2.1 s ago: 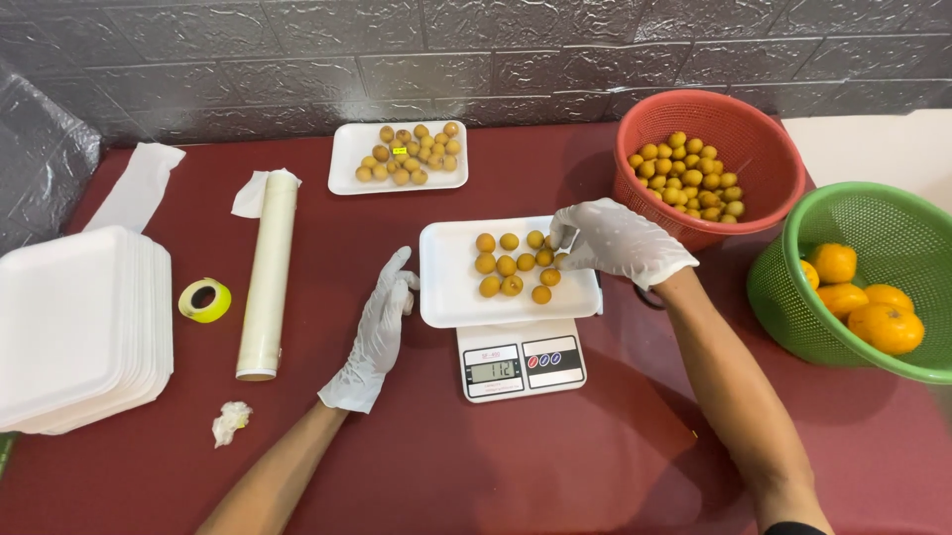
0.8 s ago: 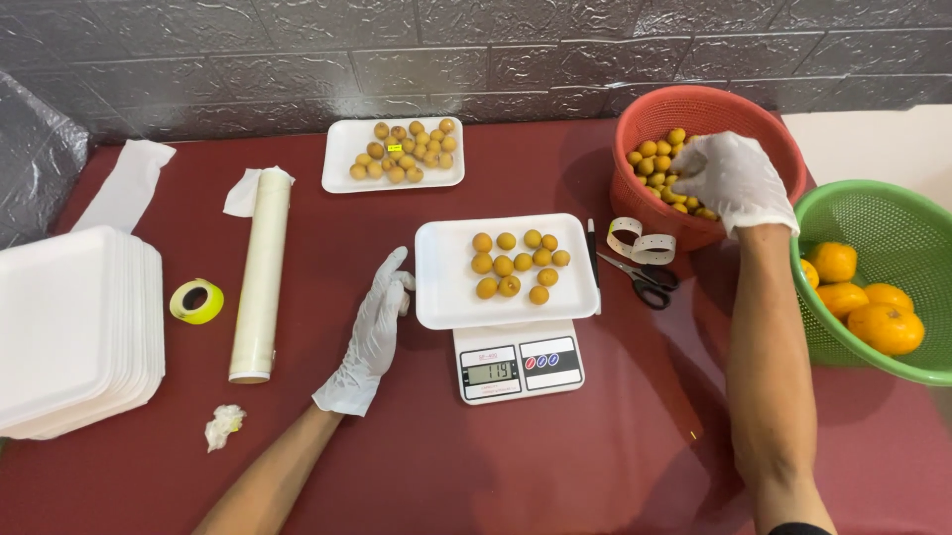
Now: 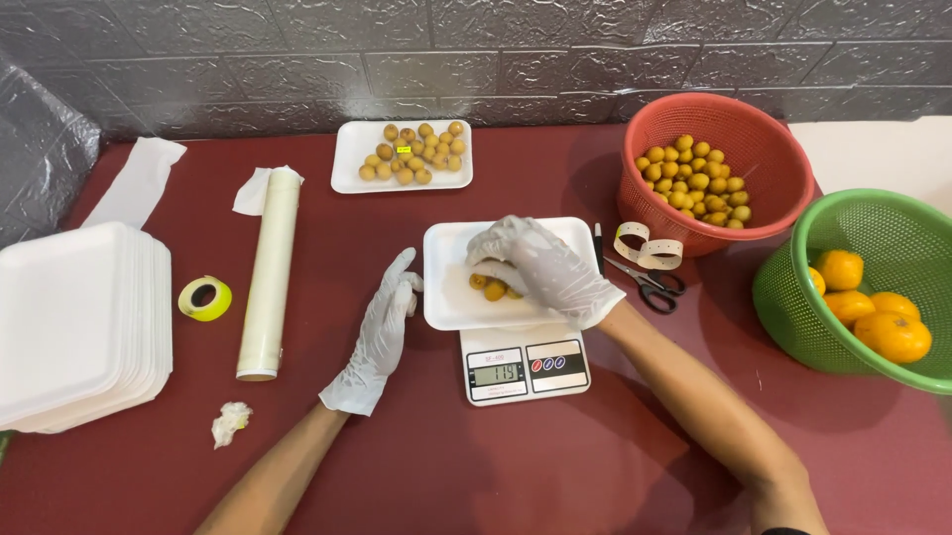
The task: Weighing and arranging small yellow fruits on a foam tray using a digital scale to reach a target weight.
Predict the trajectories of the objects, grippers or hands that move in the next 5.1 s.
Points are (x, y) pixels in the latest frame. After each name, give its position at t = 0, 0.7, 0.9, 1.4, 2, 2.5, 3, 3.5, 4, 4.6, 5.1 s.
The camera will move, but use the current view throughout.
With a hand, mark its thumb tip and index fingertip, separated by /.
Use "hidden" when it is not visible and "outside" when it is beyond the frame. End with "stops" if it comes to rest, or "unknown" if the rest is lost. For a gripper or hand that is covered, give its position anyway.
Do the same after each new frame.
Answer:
small yellow fruit: hidden hidden hidden (546, 195) (472, 263) stops
small yellow fruit: hidden hidden hidden hidden hidden hidden hidden (685, 145) (493, 284) (476, 301) (476, 301)
left hand: (400, 285)/(408, 253) (400, 282)/(408, 251) (400, 282)/(408, 252) (400, 283)/(407, 255) (398, 283)/(406, 252) (403, 281)/(422, 297) (399, 282)/(407, 251) stops
right hand: (470, 274)/(473, 266) (693, 216)/(697, 205) (707, 213)/(710, 204) (540, 209)/(540, 183) (469, 248)/(476, 230) (690, 152)/(696, 145) (666, 211)/(674, 189) (677, 171)/(688, 151) (494, 301)/(492, 275) (486, 289)/(483, 266) (673, 194)/(677, 183)

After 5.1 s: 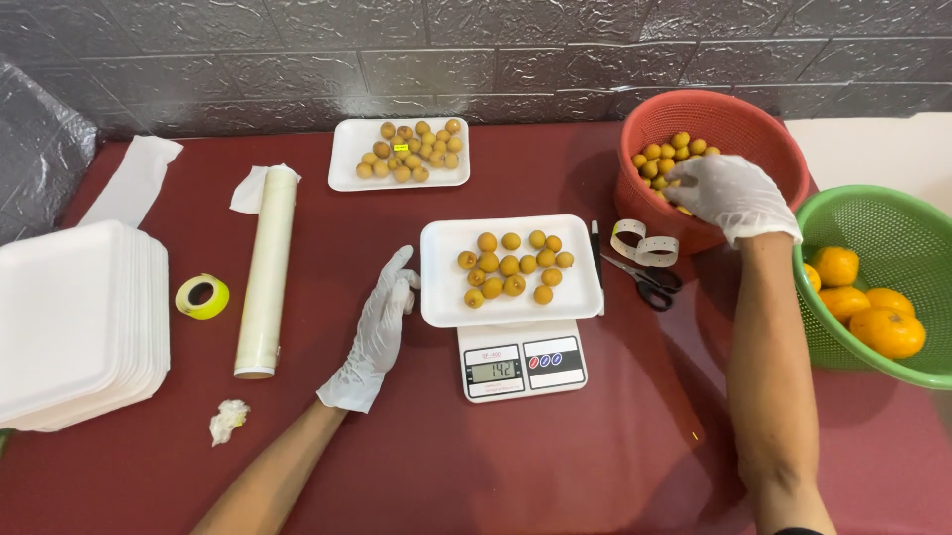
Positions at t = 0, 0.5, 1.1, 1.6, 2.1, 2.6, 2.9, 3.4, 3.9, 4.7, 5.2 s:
small yellow fruit: hidden hidden hidden hidden hidden hidden (624, 165) (488, 227) (471, 238) stops
left hand: (401, 280)/(404, 250) (401, 280)/(421, 277) (395, 283)/(403, 253) (394, 282)/(402, 253) (399, 280)/(403, 248) (398, 279)/(398, 249) (400, 279)/(403, 312) (395, 283)/(403, 252) stops
right hand: (670, 191)/(674, 181) (671, 205)/(658, 206) (550, 238)/(548, 217) (587, 181)/(587, 176) (684, 207)/(674, 213) (675, 207)/(670, 200) (625, 180)/(617, 161) (489, 243)/(488, 215) (473, 256)/(472, 234) (467, 249)/(468, 240) (645, 130)/(640, 118)

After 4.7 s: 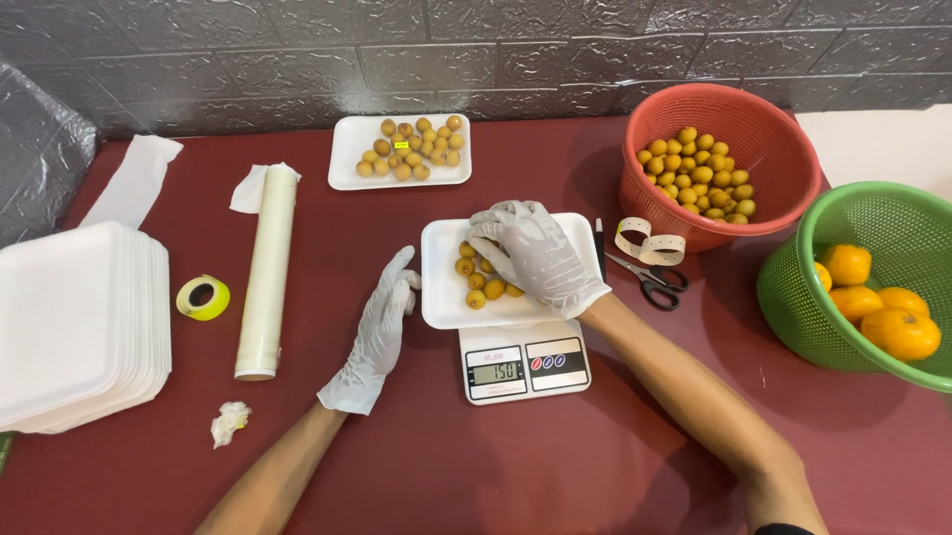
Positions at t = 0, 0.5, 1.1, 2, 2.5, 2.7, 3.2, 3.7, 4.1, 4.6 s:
left hand: (396, 282)/(405, 249) (397, 281)/(406, 248) (398, 280)/(406, 250) (404, 279)/(426, 295) (398, 284)/(405, 251) stops
right hand: (469, 248)/(470, 239) (651, 124)/(646, 112) (685, 215)/(685, 199) (702, 213)/(705, 231) (584, 232)/(585, 213) (518, 313)/(513, 294) (575, 185)/(580, 178) (703, 213)/(687, 209) (705, 216)/(697, 201) (532, 279)/(525, 257)

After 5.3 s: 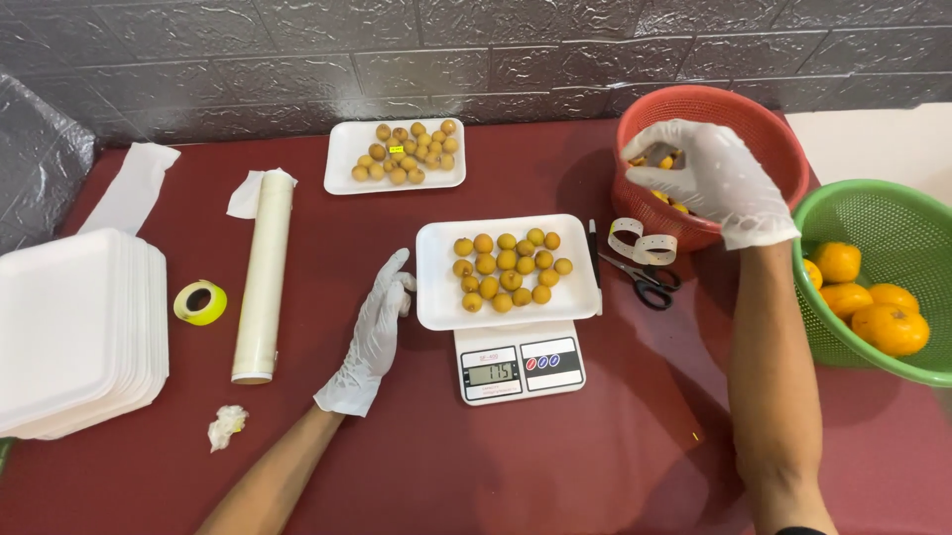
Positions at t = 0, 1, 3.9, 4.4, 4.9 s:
left hand: (395, 282)/(397, 253) (396, 283)/(398, 252) (395, 287)/(404, 256) (396, 288)/(405, 257) (400, 285)/(422, 297)
right hand: (633, 175)/(629, 164) (692, 200)/(676, 193) unknown

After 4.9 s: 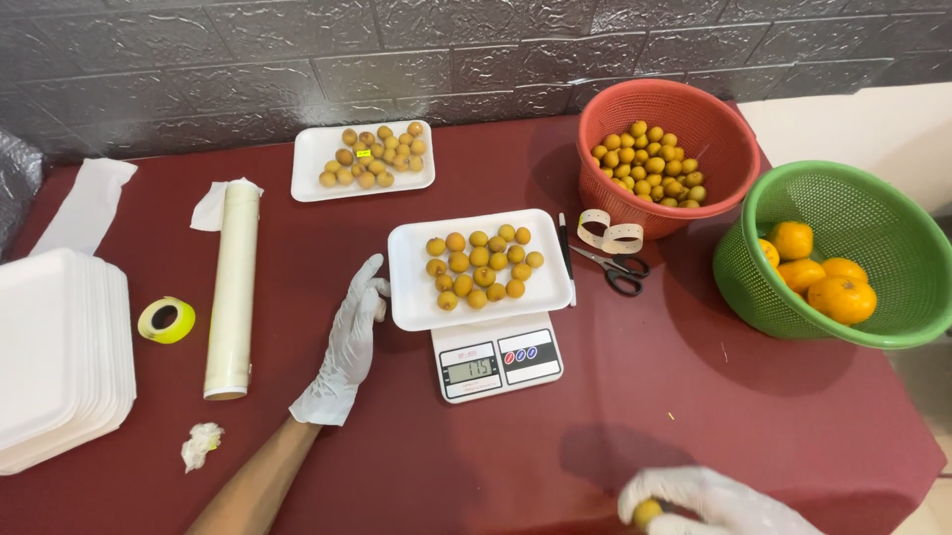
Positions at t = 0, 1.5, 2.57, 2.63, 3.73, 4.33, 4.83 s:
small yellow fruit: (647, 514) (535, 279) stops
small yellow fruit: hidden hidden (628, 176) (630, 175) (415, 290) stops
small yellow fruit: hidden hidden hidden hidden hidden (616, 175) (566, 131)
left hand: (369, 289)/(393, 300) (367, 285)/(372, 319) (370, 286)/(373, 255) stops
right hand: (636, 514)/(635, 526) (657, 127)/(652, 117) (657, 174)/(625, 180) (642, 185)/(627, 180) (582, 134)/(575, 114) (631, 185)/(629, 181) (583, 143)/(587, 121)

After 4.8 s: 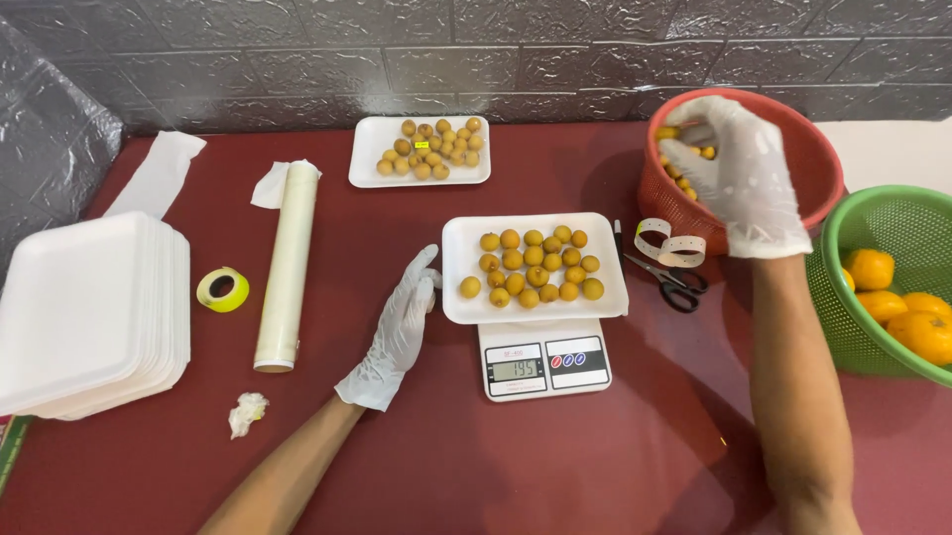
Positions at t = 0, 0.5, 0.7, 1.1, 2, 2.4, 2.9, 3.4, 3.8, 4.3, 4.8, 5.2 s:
white foam tray: (534, 267) (534, 267) (534, 267) (534, 267) (530, 266) (486, 267) (466, 260) (450, 246) (454, 245) (476, 255) (487, 274) (486, 273)
white digital scale: (544, 355) (544, 355) (544, 355) (544, 355) (544, 355) (544, 355) (544, 355) (545, 346) (580, 243) (585, 178) stops
small yellow fruit: (668, 134) (461, 260) (457, 263) (377, 291) stops
left hand: (424, 280)/(428, 249) (421, 282)/(430, 250) (422, 283)/(430, 250) (427, 282)/(432, 250) (435, 277)/(440, 254) (389, 252)/(410, 249) (391, 254)/(412, 253) (379, 287)/(395, 286) (375, 303)/(390, 303) (373, 324)/(386, 324) (383, 328)/(393, 330) (381, 334)/(388, 337)
right hand: (660, 151)/(668, 129) (479, 272)/(480, 261) (474, 277)/(473, 261) (598, 167)/(591, 145) (607, 265)/(600, 251) (566, 267)/(558, 256) (538, 263)/(548, 243) (525, 398)/(520, 328) (553, 286)/(550, 229) (564, 219)/(563, 169) (581, 223)/(595, 179) (579, 213)/(590, 182)

